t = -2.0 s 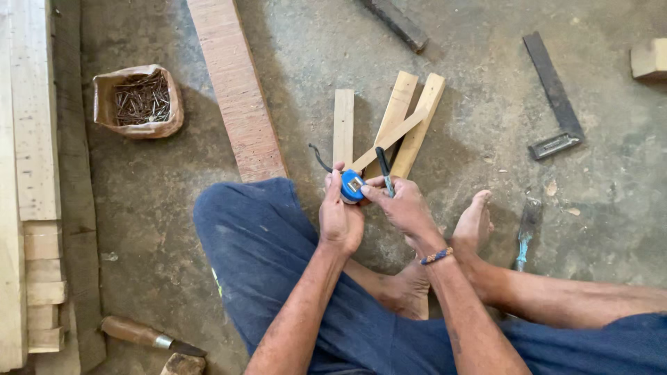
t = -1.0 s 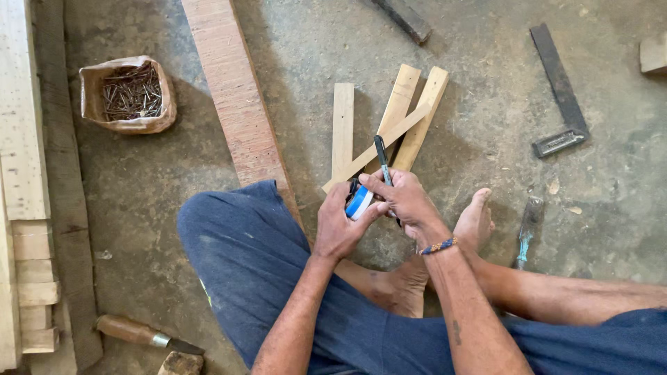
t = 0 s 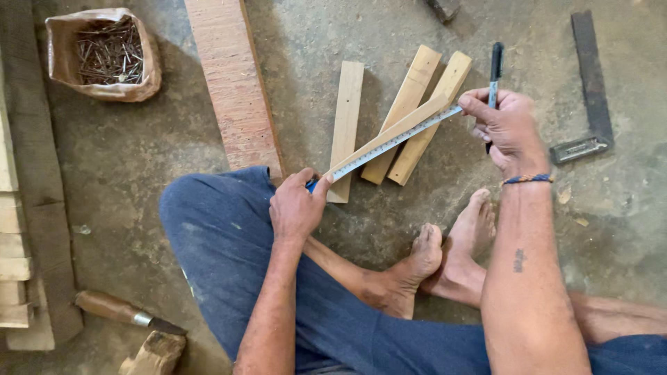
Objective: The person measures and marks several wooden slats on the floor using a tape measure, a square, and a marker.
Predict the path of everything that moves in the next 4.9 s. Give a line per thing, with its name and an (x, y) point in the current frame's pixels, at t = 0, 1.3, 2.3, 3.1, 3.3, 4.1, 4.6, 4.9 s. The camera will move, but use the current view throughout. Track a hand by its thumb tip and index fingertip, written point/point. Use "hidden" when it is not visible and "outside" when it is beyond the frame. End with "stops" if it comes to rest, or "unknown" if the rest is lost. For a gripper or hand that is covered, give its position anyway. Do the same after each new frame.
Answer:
black marker pen: (493, 92) (460, 84) (451, 86) (453, 81) (455, 81) (452, 79) (449, 78) (482, 78)
left hand: (329, 177)/(315, 180) (315, 180)/(306, 175) (311, 181)/(305, 182) (310, 179)/(306, 178) (310, 175)/(307, 177) stops
right hand: (465, 101)/(467, 101) (445, 97)/(447, 95) (436, 97)/(439, 98) (436, 94)/(442, 95) (439, 93)/(444, 94) (436, 91)/(439, 90) (435, 89)/(438, 90) (470, 65)/(459, 92)

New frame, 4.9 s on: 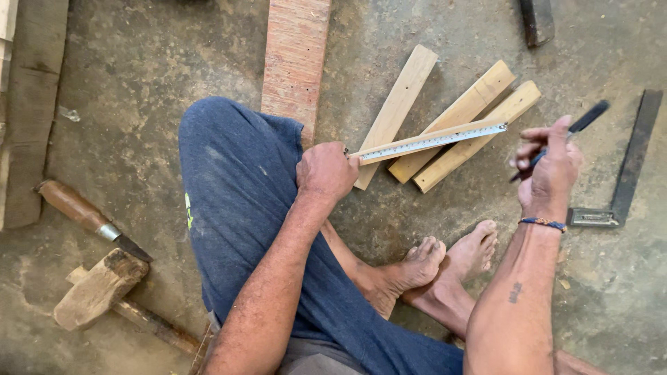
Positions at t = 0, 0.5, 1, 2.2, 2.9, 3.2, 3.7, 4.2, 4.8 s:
blue tape measure: (351, 159) (353, 159) (353, 157) (354, 157) (353, 158) (352, 160) (371, 158) hidden hidden
black marker pen: (565, 135) (513, 152) (495, 155) (489, 153) (487, 155) (553, 156) (584, 168) (599, 230) (614, 238)
metal try square: (634, 167) (634, 167) (634, 167) (634, 167) (634, 167) (634, 167) (634, 167) (619, 171) (618, 188)
left hand: (358, 160)/(342, 158) (357, 160)/(342, 160) (358, 159)/(342, 159) (358, 158)/(342, 158) (358, 160)/(341, 159) (363, 161)/(340, 159) (389, 127)/(386, 128) (348, 97)/(336, 99) (365, 115)/(350, 65)
right hand: (561, 117)/(531, 138) (473, 140)/(482, 144) (453, 151)/(457, 150) (450, 150)/(453, 148) (448, 153)/(451, 151) (541, 131)/(512, 145) (590, 150)/(552, 156) (570, 209)/(584, 221) (588, 210)/(609, 227)

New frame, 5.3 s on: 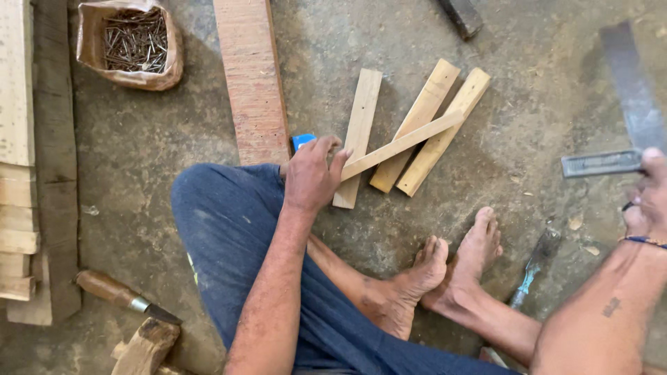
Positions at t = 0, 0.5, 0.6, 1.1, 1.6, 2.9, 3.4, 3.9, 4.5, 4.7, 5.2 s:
black marker pen: (632, 204) (435, 157) (429, 169) (425, 163) (425, 161) (442, 160) (441, 160) (437, 160) (436, 161) (452, 168) (454, 168)
metal try square: (638, 109) (390, 116) (389, 123) (397, 118) (402, 112) (384, 114) (384, 115) (382, 116) stops
left hand: (348, 152)/(337, 141) (401, 191)/(372, 139) (400, 197)/(379, 144) (392, 191)/(390, 148) (389, 188)/(393, 144) (382, 181)/(385, 147) stops
right hand: (648, 147)/(643, 159) (410, 160)/(418, 152) (403, 172)/(411, 165) (400, 165)/(407, 159) (400, 162)/(407, 157) (430, 147)/(424, 146) (427, 147)/(424, 147) (423, 151)/(424, 147) (426, 150)/(420, 149) (439, 152)/(432, 159) (438, 148)/(430, 166)

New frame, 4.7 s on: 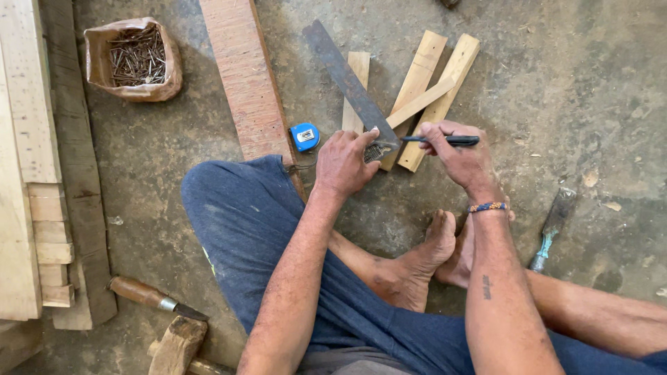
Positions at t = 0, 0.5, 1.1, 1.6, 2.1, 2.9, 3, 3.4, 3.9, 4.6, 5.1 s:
blue tape measure: (304, 136) (304, 136) (304, 136) (307, 138) (309, 138) (297, 122) (307, 116) (408, 176) (409, 170) (393, 171) (390, 165)
black marker pen: (442, 140) (445, 141) (412, 142) (567, 167) (551, 185) (559, 151) (554, 147) (430, 150) (438, 158) (428, 151) (425, 153)
metal try square: (353, 91) (352, 90) (360, 97) (573, 93) (560, 110) (560, 101) stops
left hand: (375, 165)/(374, 132) (375, 166)/(373, 132) (386, 166)/(365, 124) (313, 155)/(299, 130) (301, 148)/(295, 134) (310, 132)/(281, 124) (312, 126)/(300, 110) (403, 163)/(406, 180) (410, 173)/(402, 191) (405, 172)/(385, 173) (401, 172)/(378, 160)
right hand: (426, 126)/(422, 135) (425, 123)/(423, 144) (393, 140)/(395, 139) (566, 141)/(568, 151) (541, 163)/(541, 171) (534, 141)/(536, 140) (529, 133)/(530, 131) (419, 156)/(407, 159) (419, 155)/(418, 167) (408, 161)/(412, 174) (401, 153)/(402, 164)

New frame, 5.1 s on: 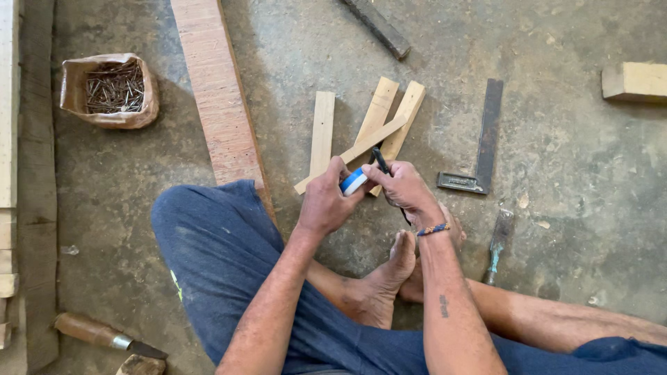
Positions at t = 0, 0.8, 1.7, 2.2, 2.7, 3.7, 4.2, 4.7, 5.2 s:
blue tape measure: (354, 181) (335, 190) (295, 186) (295, 185) (294, 184) (297, 183) (295, 182) stops
black marker pen: (385, 169) (440, 161) (421, 102) (419, 109) (415, 110) (418, 113) (452, 128) (458, 116) (459, 112)
left hand: (365, 184)/(345, 174) (344, 189)/(338, 180) (306, 181)/(291, 184) (306, 179)/(291, 182) (304, 177)/(292, 177) stops
right hand: (365, 168)/(366, 179) (421, 152)/(423, 152) (401, 109)/(409, 113) (400, 117)/(407, 118) (398, 116)/(403, 117) (399, 115)/(404, 119) (464, 96)/(447, 118) (436, 107)/(452, 114) (431, 105)/(432, 103)

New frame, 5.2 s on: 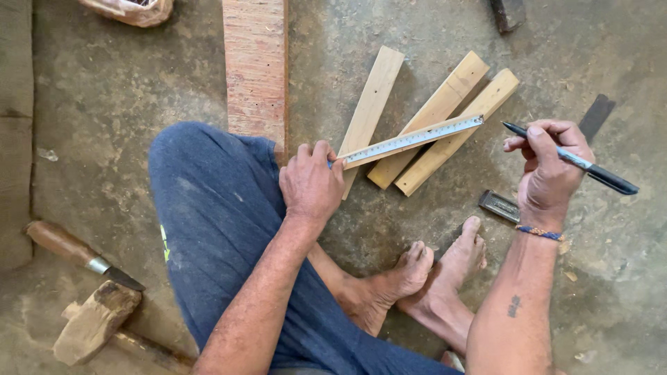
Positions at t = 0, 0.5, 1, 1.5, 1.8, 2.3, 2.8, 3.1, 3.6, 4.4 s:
black marker pen: (569, 157) (560, 154) (552, 146) (539, 143) (537, 142) (531, 137) (514, 121) (513, 145) (511, 147) (549, 158)
right hand: (536, 131)/(538, 129) (538, 130)/(533, 129) (525, 127)/(525, 125) (510, 124)/(511, 123) (508, 127)/(510, 125) (514, 135)/(517, 132) (525, 136)/(519, 131) (486, 118)/(479, 124) (482, 125)/(478, 123) (524, 129)/(527, 132)

